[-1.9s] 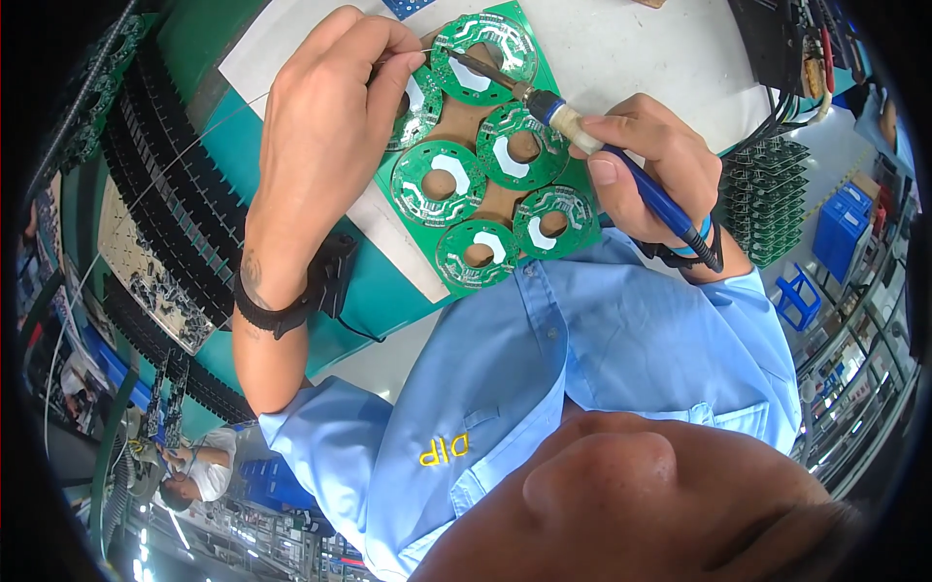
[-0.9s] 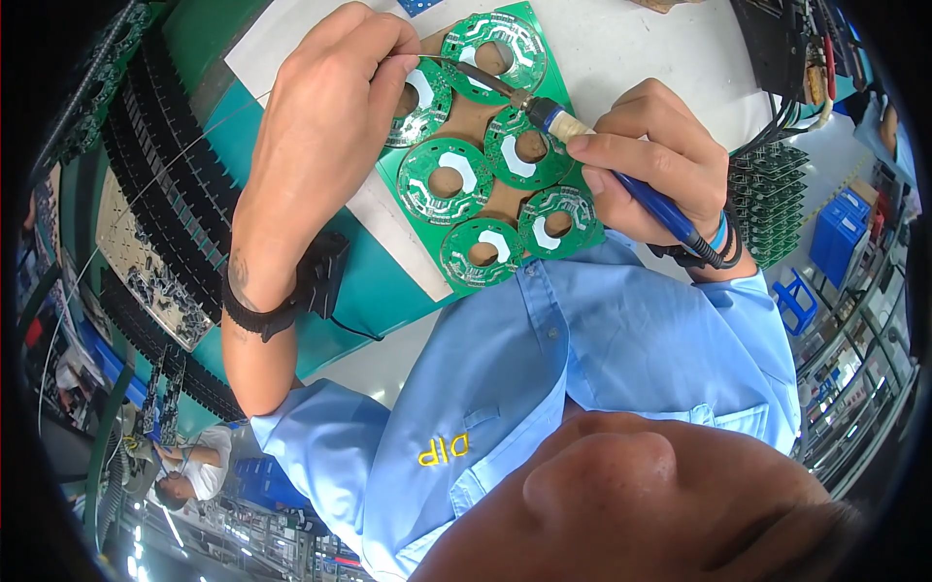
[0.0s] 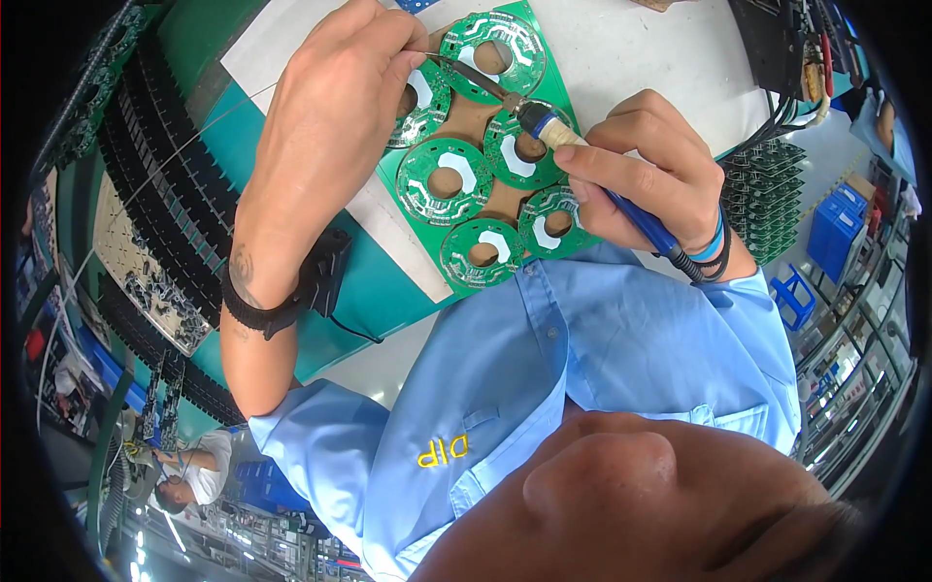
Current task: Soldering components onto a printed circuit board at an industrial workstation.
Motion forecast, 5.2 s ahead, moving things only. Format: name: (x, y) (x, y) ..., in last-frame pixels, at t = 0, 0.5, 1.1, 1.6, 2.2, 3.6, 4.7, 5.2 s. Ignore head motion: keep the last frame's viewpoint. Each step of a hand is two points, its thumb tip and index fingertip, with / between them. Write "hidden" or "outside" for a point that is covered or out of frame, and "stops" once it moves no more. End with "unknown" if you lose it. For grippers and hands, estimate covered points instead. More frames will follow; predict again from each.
blue-handled soldering iron: (581, 159) (583, 164) (757, 52) outside stops
thin solder wire: (204, 131) (203, 135) (155, 384) stops
green six-ring circuit board panel: (481, 151) (481, 151) (481, 151) (453, 134) (442, 154) (171, 204) hidden hidden
left hand: (415, 54)/(414, 50) (412, 56)/(410, 48) (344, 138)/(321, 116) (367, 143)/(341, 149) (352, 194)/(327, 191) (113, 260)/(119, 248) unknown

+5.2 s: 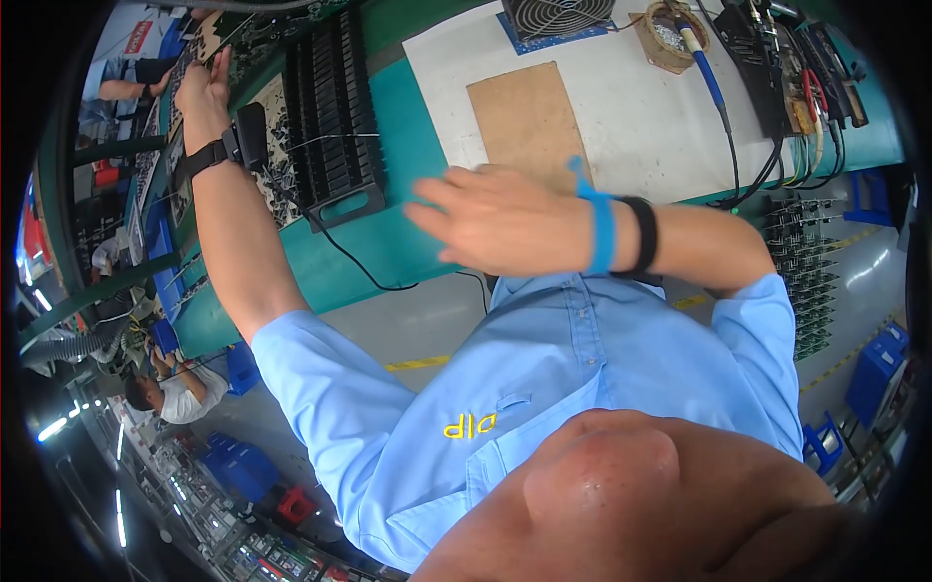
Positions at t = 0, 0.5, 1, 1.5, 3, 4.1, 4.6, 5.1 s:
green six-ring circuit board panel: (240, 32) (251, 15) outside outside hidden hidden hidden hidden
green six-ring circuit board panel: hidden hidden hidden hidden (206, 311) (207, 277) (389, 241) (479, 174)
left hand: (199, 63)/(202, 57) (205, 44)/(204, 46) (232, 2)/outside outside (269, 37)/(264, 29) (183, 309)/(180, 297) (355, 285)/(344, 276) (423, 202)/(377, 184)
right hand: (455, 246)/(425, 208) (405, 184)/(404, 174) (416, 175)/(405, 159) (431, 185)/(412, 155) (636, 156)/(636, 129) (606, 161)/(607, 131) (513, 211)/(489, 183) (582, 195)/(560, 153)

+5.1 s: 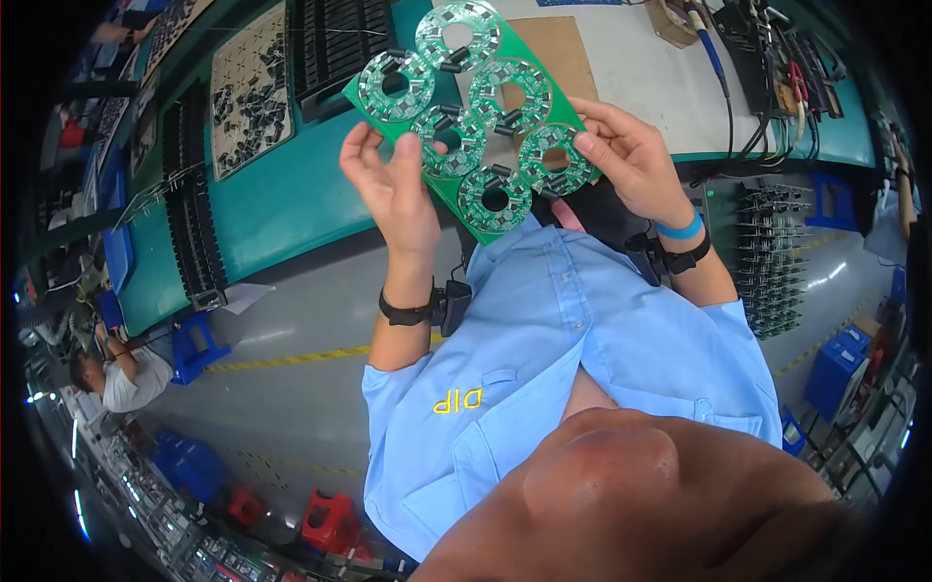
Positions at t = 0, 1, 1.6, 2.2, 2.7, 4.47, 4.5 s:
green six-ring circuit board panel: (475, 116) (398, 164) (394, 124) (413, 111) (470, 133) (587, 109) (587, 109)
brown cardboard sheet: (553, 65) (543, 84) (557, 97) (607, 85) (500, 86) (599, 120) (599, 120)
left hand: (414, 136)/(361, 122) (348, 211)/(349, 185) (339, 177)/(341, 153) (357, 157)/(361, 136) (454, 128)/(459, 113) (666, 79)/(614, 55) (659, 72)/(608, 49)
right hand: (580, 141)/(558, 103) (536, 131)/(531, 85) (564, 180)/(567, 119) (604, 173)/(609, 118) (536, 182)/(524, 118) (600, 151)/(591, 114) (599, 151)/(589, 114)

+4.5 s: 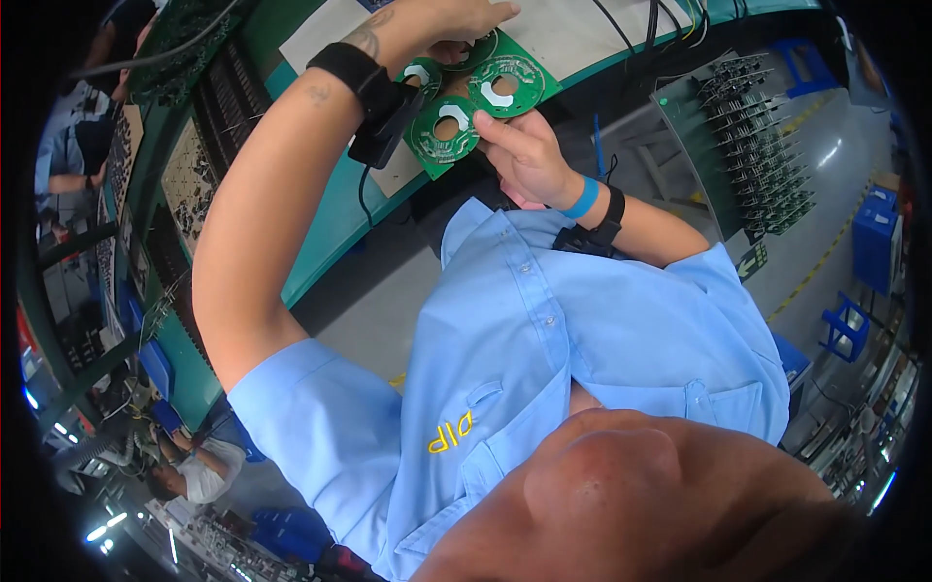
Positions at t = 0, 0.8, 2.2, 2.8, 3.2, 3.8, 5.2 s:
blue-handled soldering iron: hidden hidden hidden (470, 108) (513, 99) (504, 145) (496, 138)
thin solder wire: hidden hidden (190, 240) (456, 152) (288, 178) (282, 163) (282, 171)
green six-ring circuit board panel: (463, 80) (442, 82) (423, 77) stops
brown cardboard sheet: (460, 87) (440, 92) stops
left hand: (508, 6)/(455, 14) (421, 193)/(404, 189) (267, 138)/(263, 136) (482, 195)/(473, 189) (421, 177)/(417, 173) (420, 170)/(414, 166) (428, 167)/(425, 159)
right hand: (477, 116)/(457, 85) (496, 152)/(490, 175) outside (504, 183)/(498, 144) (560, 168)/(556, 135) (550, 199)/(542, 170) (542, 192)/(536, 166)

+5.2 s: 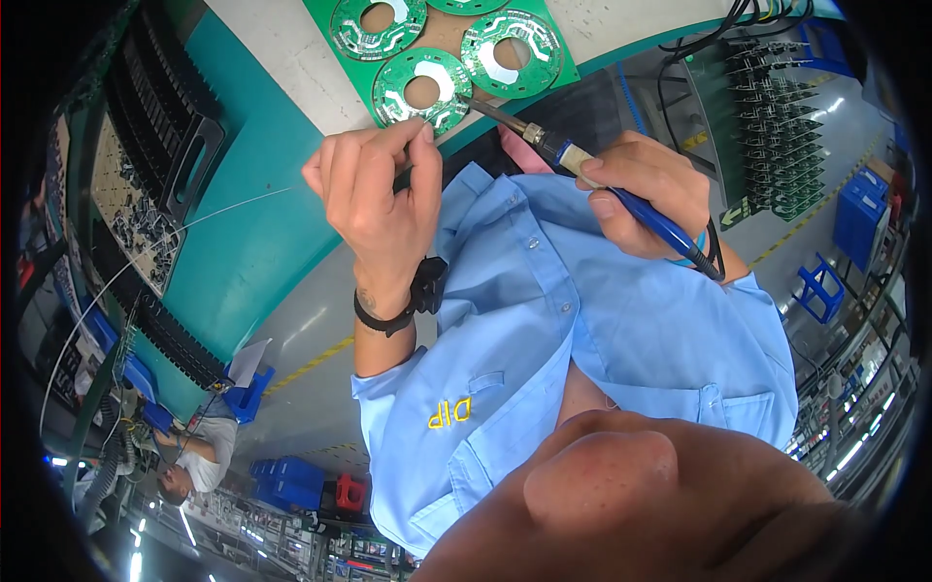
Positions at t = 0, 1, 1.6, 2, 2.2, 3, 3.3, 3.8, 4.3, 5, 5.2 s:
blue-handled soldering iron: (591, 169) (595, 164) (660, 133) outside outside (634, 70) (625, 58) (610, 37) (606, 40) (668, 51) (652, 86)
thin solder wire: (218, 212) (216, 208) (217, 202) (226, 180) (229, 155) (256, 205) (251, 208) (255, 223) (246, 208) (232, 183) (233, 138)
left hand: (423, 134)/(421, 128) (425, 135)/(422, 129) (409, 132)/(406, 126) (400, 126)/(391, 118) (401, 124)/(391, 116) (445, 141)/(442, 135) (445, 139)/(441, 134) (449, 136)/(445, 128) unknown
right hand: (590, 191)/(590, 160) (598, 185)/(592, 156) (664, 135)/(658, 110) outside outside (652, 72)/(637, 54) (645, 58)/(630, 44) (668, 69)/(648, 48) (638, 44)/(624, 28) (700, 64)/(673, 41) (666, 92)/(645, 67)

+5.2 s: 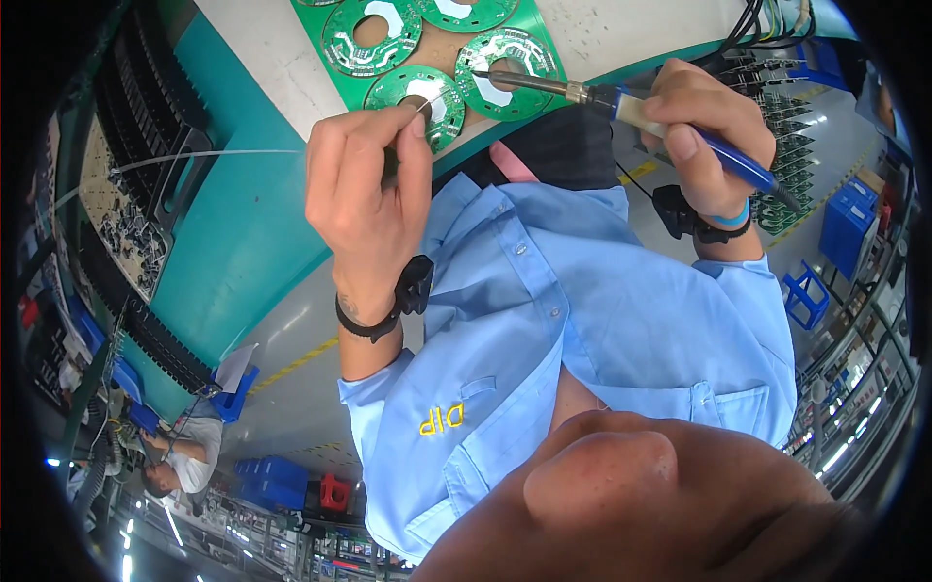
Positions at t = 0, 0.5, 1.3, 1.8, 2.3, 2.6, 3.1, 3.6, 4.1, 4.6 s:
blue-handled soldering iron: (651, 118) (633, 127) (599, 151) (593, 170) (592, 169) (590, 178) (592, 166) (589, 169) (704, 22) (664, 133)
thin solder wire: (226, 151) (217, 156) (207, 108) (208, 108) (209, 127) (211, 139) (223, 123) (225, 136) (226, 146) (218, 135)
left hand: (414, 123)/(408, 114) (415, 114)/(414, 104) (416, 95)/(417, 86) (423, 94)/(427, 83) unknown
right hand: (665, 124)/(646, 98) (638, 145)/(624, 119) (605, 167)/(590, 161) (604, 176)/(580, 167) (602, 177)/(580, 168) (605, 190)/(582, 182) (602, 179)/(587, 167) (606, 187)/(584, 175) (687, 24)/outside (680, 148)/(667, 106)

